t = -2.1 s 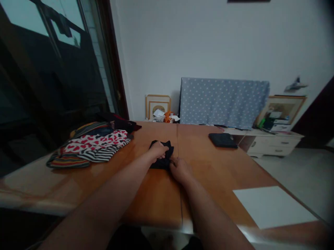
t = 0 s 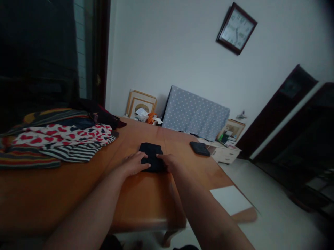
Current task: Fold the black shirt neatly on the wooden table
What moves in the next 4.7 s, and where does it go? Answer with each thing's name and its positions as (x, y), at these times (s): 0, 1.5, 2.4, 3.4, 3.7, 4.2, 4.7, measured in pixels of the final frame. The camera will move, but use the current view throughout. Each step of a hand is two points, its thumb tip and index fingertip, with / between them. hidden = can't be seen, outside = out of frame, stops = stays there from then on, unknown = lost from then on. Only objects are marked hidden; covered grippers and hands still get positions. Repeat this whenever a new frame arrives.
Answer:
black shirt: (152, 158) (156, 163) (153, 166) (153, 166) (156, 165) (153, 165) (153, 166)
right hand: (156, 156)/(158, 157) (176, 151)/(165, 153) (176, 157)/(177, 155) (174, 158)/(173, 155) (169, 161)/(167, 153) (168, 163)/(167, 156) (183, 157)/(178, 156)

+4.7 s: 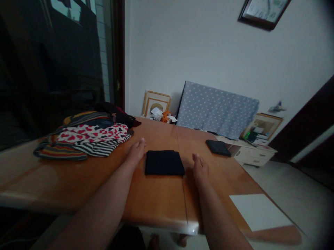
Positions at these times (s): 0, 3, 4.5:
black shirt: (164, 163) (151, 165) (164, 177)
right hand: (196, 156)/(191, 154) (186, 189)/(183, 182) (186, 179)/(186, 173)

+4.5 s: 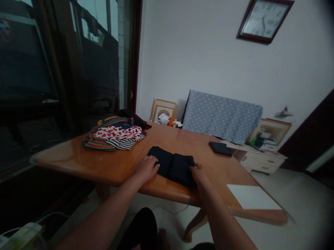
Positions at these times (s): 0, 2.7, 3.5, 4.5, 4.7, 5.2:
black shirt: (173, 166) (177, 164) (181, 154) (183, 160) (181, 163) (182, 165)
left hand: (159, 165)/(159, 162) (148, 148)/(145, 148) (153, 140)/(152, 141) (143, 146)/(143, 146) (145, 148)/(145, 154) (147, 155)/(140, 163)
right hand: (190, 167)/(190, 164) (219, 167)/(218, 170) (215, 158)/(214, 157) (236, 174)/(234, 176) (236, 185)/(235, 186) (243, 183)/(240, 197)

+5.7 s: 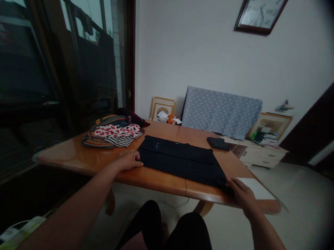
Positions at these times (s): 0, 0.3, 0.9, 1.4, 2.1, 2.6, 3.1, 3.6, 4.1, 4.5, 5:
black shirt: (178, 161) (180, 161) (179, 163) (176, 162) (179, 165) (177, 162) (179, 163) (179, 165) (176, 166) (174, 169) (173, 171)
left hand: (142, 163)/(138, 161) (137, 157)/(139, 157) (136, 152)/(136, 158) (137, 154)/(134, 157) (138, 156)/(134, 157) (139, 156)/(134, 157) (140, 158)/(136, 157) (143, 146)/(140, 145) (156, 141)/(156, 139) (157, 142)/(158, 140) (157, 143)/(157, 142)
right hand: (228, 179)/(227, 180) (228, 179)/(227, 182) (232, 179)/(231, 175) (233, 185)/(227, 181) (230, 182)/(228, 181) (229, 182)/(227, 181) (229, 182)/(227, 182) (230, 176)/(228, 176) (206, 153)/(203, 151) (199, 151)/(197, 146) (198, 152)/(196, 150)

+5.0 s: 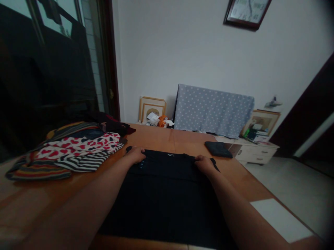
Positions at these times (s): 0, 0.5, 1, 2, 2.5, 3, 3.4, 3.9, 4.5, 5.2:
black shirt: (167, 195) (169, 191) (171, 195) (172, 198) (168, 196) (171, 197) (170, 199) (174, 199) (170, 196) (170, 199)
left hand: (143, 158)/(144, 154) (142, 155)/(142, 154) (131, 173)/(134, 170) (129, 208)/(130, 206) (142, 218)/(137, 219) (143, 220)/(137, 223) (142, 218)/(137, 221) (135, 218)/(134, 217) (135, 215)/(134, 216) (113, 217)/(118, 212)
right hand: (197, 164)/(195, 161) (199, 164)/(197, 162) (212, 186)/(208, 182) (246, 221)/(238, 210) (236, 220)/(231, 216) (214, 237)/(208, 234) (208, 236)/(202, 231) (212, 229)/(208, 226) (218, 232)/(213, 227) (247, 240)/(238, 227)

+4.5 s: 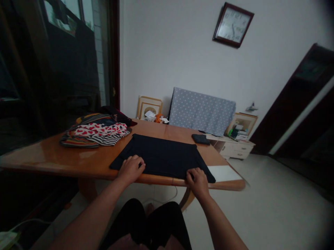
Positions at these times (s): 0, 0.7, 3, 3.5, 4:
black shirt: (164, 157) (164, 157) (163, 166) (163, 167) (165, 165)
left hand: (144, 164)/(143, 166) (132, 164)/(134, 164) (139, 138)/(141, 135) unknown
right hand: (190, 174)/(188, 174) (203, 174)/(201, 172) (191, 147)/(187, 142) (192, 146)/(192, 145) (200, 157)/(199, 156)

